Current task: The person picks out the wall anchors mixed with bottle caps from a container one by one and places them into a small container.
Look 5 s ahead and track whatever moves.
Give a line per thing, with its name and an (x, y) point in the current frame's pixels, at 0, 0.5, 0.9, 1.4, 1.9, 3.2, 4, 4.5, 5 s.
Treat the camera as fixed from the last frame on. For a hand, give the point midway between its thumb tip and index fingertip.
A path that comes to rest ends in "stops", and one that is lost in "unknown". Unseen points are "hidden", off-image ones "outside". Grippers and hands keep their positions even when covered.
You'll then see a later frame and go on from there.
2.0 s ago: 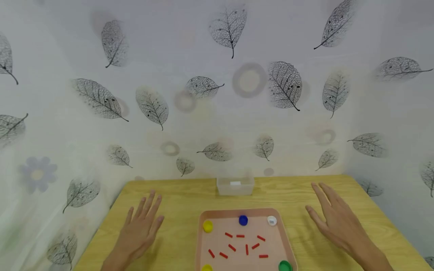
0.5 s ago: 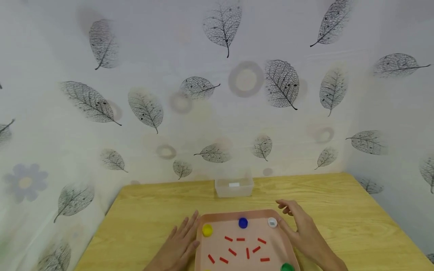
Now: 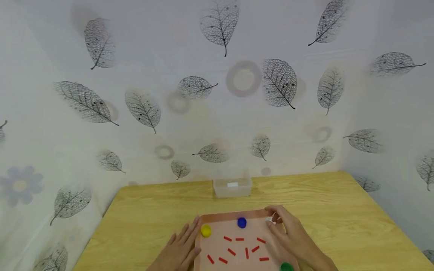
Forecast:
red wall anchor: (261, 240) (261, 240) (261, 240) (260, 240) (260, 241) (249, 195) (236, 178) (229, 175) (228, 176)
right hand: (265, 217) (258, 227) (259, 240) (260, 243) (261, 243) (252, 199) (237, 180) (231, 177) (229, 178)

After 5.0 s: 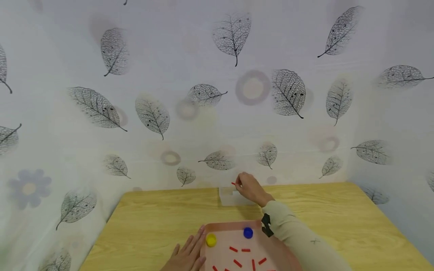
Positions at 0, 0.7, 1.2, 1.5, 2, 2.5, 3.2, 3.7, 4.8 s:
red wall anchor: (235, 184) (235, 194) stops
right hand: (236, 186) (236, 186) (240, 187) (246, 194) (254, 216) (261, 238) (267, 253) outside unknown

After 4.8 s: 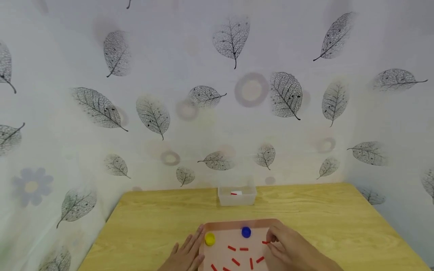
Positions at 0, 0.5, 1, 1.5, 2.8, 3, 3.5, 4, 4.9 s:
red wall anchor: hidden (259, 217) (248, 196) (241, 186) (238, 187) stops

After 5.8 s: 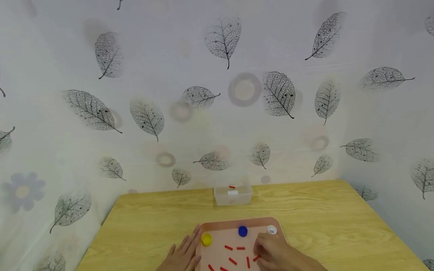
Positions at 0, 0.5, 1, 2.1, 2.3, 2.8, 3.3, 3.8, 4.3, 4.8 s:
red wall anchor: (256, 258) (257, 259) (257, 253) (255, 217) (253, 210) (249, 198) (246, 191) (241, 186) (236, 186) (233, 188)
right hand: (255, 257) (257, 262) (257, 256) (257, 219) (255, 212) (250, 200) (247, 193) (243, 189) (237, 188) (235, 188)

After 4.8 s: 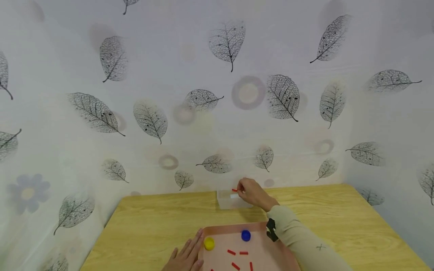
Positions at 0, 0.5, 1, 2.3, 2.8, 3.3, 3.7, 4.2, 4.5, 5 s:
red wall anchor: (252, 266) (252, 266) (252, 266) (252, 266) (252, 266) (252, 266) (250, 267) (250, 268) (253, 264) (256, 249)
right hand: (238, 191) (238, 191) (242, 198) (254, 240) unknown

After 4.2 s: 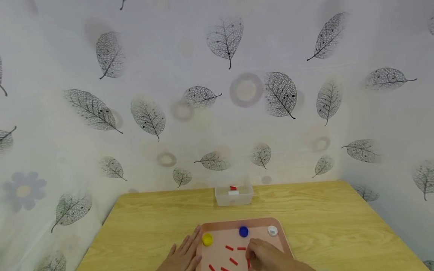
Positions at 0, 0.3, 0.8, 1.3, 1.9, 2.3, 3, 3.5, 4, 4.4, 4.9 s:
red wall anchor: (248, 263) (250, 259) (253, 245) (254, 234) (253, 219) (252, 209) (248, 196) (246, 190) (243, 185) (239, 184) (236, 184)
left hand: (203, 243) (203, 243) (204, 254) (204, 242) stops
right hand: (247, 255) (248, 256) (254, 250) (256, 236) (254, 223) (253, 213) (248, 198) (246, 192) (243, 187) (239, 185) (236, 186)

